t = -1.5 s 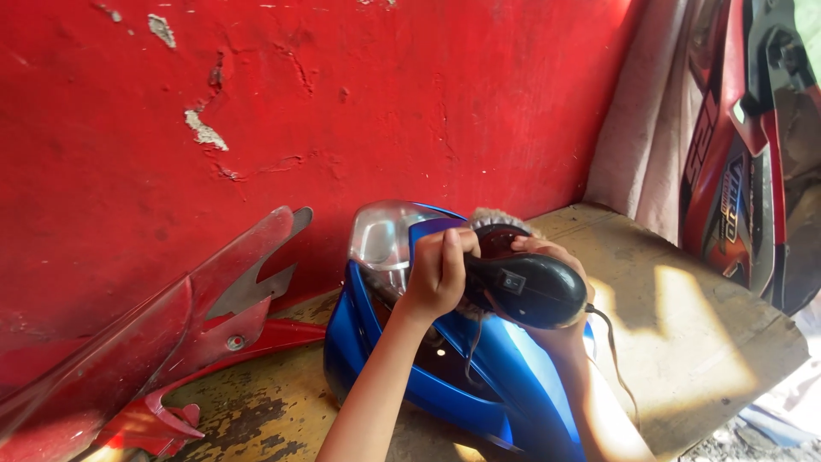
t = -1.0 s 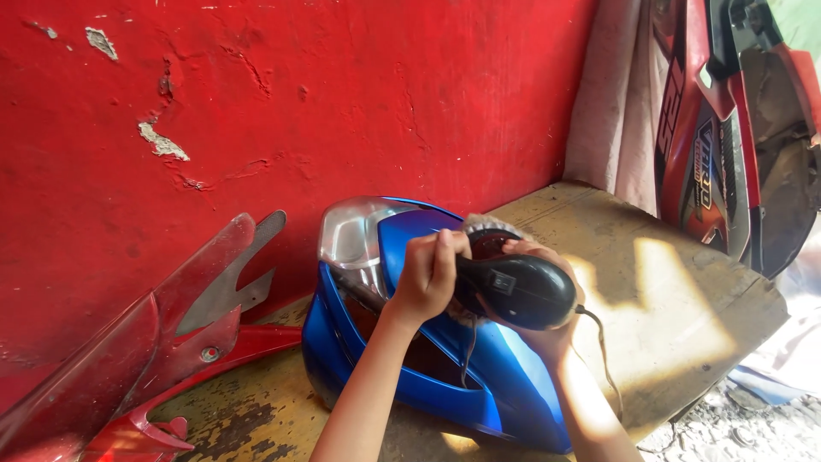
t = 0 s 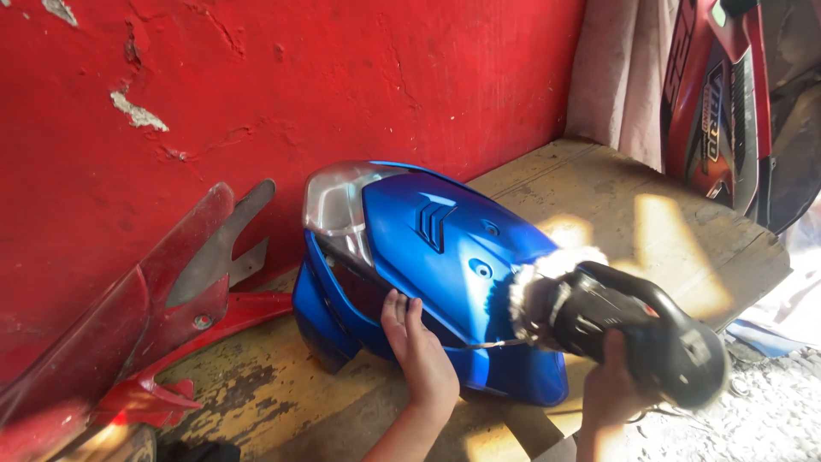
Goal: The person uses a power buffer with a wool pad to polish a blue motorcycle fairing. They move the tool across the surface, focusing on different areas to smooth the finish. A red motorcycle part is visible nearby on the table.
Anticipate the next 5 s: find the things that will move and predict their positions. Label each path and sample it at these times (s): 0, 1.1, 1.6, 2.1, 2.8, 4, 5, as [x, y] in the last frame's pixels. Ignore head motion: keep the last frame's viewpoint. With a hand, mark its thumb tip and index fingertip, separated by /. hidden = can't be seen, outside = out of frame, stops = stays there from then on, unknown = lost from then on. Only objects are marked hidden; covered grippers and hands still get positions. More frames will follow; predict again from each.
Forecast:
black power buffer with wool pad: [613, 321] [643, 408] [534, 397] [422, 347] [438, 388] [371, 441] outside
blue motorcycle fairing with headlight: [430, 269] [447, 278] [424, 270] stops
left hand: [416, 301]/[393, 286] [368, 281]/[374, 267] [362, 310]/[352, 280] [351, 339]/[369, 347] [373, 382]/[378, 390] [294, 440]/[322, 442] outside
right hand: [608, 333]/[650, 324] [646, 440]/[668, 417] [521, 422]/[579, 372] [433, 340]/[448, 322] [450, 380]/[459, 357] [390, 440]/[399, 414] outside

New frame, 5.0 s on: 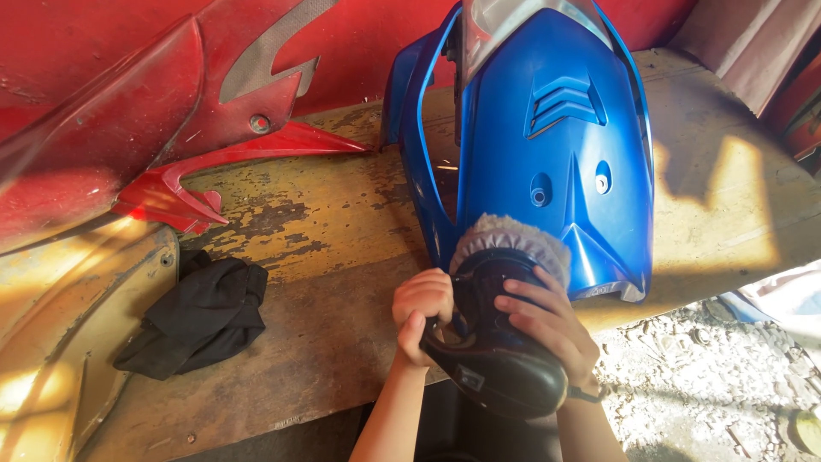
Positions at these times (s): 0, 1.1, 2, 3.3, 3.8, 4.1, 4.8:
black power buffer with wool pad: [502, 323] [532, 355] [644, 322] [770, 201] [793, 223] [813, 231] outside
left hand: [429, 314]/[436, 324] [459, 353]/[461, 355] [584, 296]/[558, 309] [755, 128]/[701, 167] [800, 149]/[743, 181] outside/[776, 192] outside
right hand: [516, 340]/[521, 313] [534, 373]/[543, 356] [644, 329]/[655, 303] [702, 227]/[793, 175] [720, 233]/[800, 202] [731, 241]/[804, 214] [760, 271]/outside

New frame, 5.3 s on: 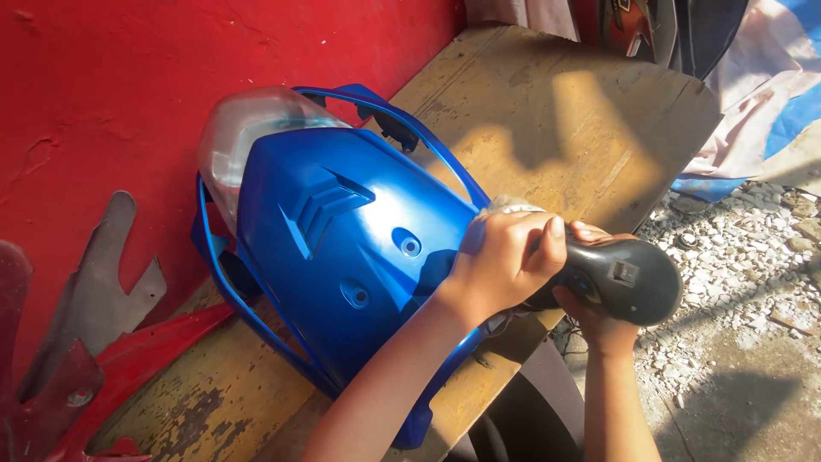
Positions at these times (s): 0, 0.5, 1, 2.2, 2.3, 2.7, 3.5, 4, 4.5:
black power buffer with wool pad: [586, 269] [577, 262] [508, 264] [363, 264] [370, 279] [322, 277] [261, 286] [244, 268] [250, 254]
left hand: [559, 222]/[545, 239] [547, 221]/[535, 238] [444, 225]/[449, 243] [274, 234]/[306, 256] [275, 252]/[306, 272] [224, 249]/[268, 274] [123, 267]/[223, 274] [102, 253]/[210, 256] [111, 240]/[213, 246]
right hand: [548, 283]/[595, 240] [540, 274]/[582, 233] [471, 282]/[520, 228] [346, 294]/[381, 223] [356, 307]/[385, 240] [307, 317]/[332, 238] [260, 345]/[275, 224] [223, 313]/[223, 222] [234, 297]/[243, 209]

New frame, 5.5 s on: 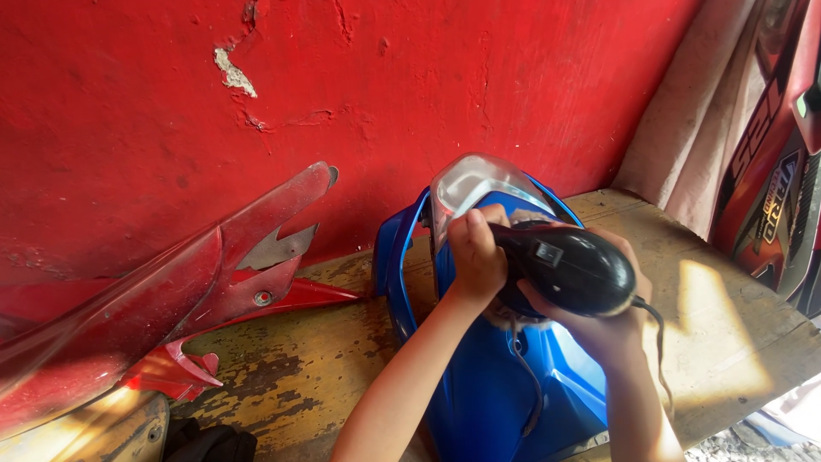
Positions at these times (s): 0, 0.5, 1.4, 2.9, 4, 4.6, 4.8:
black power buffer with wool pad: [554, 267] [513, 253] [538, 194] [660, 176] [715, 216] [719, 270] [739, 290]
left hand: [477, 209]/[496, 244] [429, 203]/[457, 234] [466, 136]/[495, 170] [628, 104]/[620, 141] [705, 143]/[679, 183] [707, 197]/[690, 228] [721, 220]/[698, 244]
right hand: [525, 289]/[571, 234] [487, 276]/[529, 216] [519, 210]/[558, 161] [638, 189]/[660, 163] [689, 230]/[712, 203] [684, 291]/[715, 256] [691, 300]/[733, 257]

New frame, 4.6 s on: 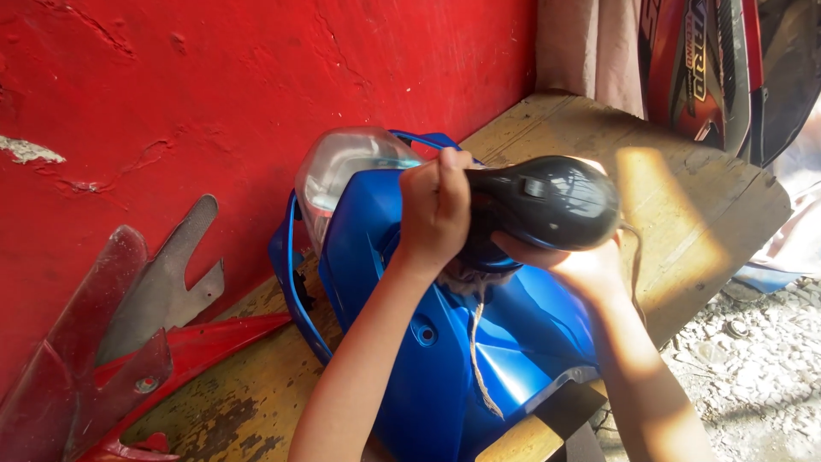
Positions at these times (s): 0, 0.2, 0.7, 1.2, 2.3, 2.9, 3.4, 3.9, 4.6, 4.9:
black power buffer with wool pad: [520, 216] [533, 238] [526, 270] [538, 337] [515, 435] outside outside outside outside outside
left hand: [454, 149]/[474, 179] [467, 175]/[482, 197] [451, 219]/[474, 233] [459, 287]/[467, 302] [418, 402]/[446, 395] [370, 434]/[413, 425] outside/[406, 458] outside outside outside
right hand: [505, 244]/[528, 191] [502, 259]/[527, 197] [494, 289]/[526, 229] [496, 358]/[534, 300] [481, 441]/[561, 394] outside/[493, 435] outside outside outside outside

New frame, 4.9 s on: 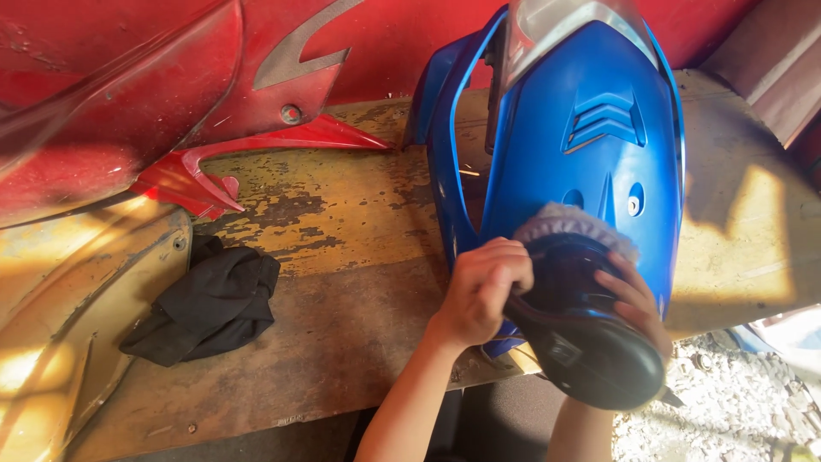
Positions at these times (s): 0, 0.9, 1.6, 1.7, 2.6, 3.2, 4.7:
black power buffer with wool pad: [581, 308] [551, 333] [540, 354] [563, 363] [591, 353] [691, 363] [807, 318]
left hand: [511, 268]/[512, 291] [486, 314]/[479, 328] [484, 338]/[474, 344] [511, 350]/[493, 352] [526, 338]/[511, 342] [629, 325]/[593, 335] [766, 260]/[710, 277]
right hand: [599, 315]/[614, 306] [568, 349]/[578, 333] [556, 373]/[572, 353] [576, 383]/[593, 361] [596, 371]/[611, 347] [687, 367]/[711, 346] [751, 320]/outside

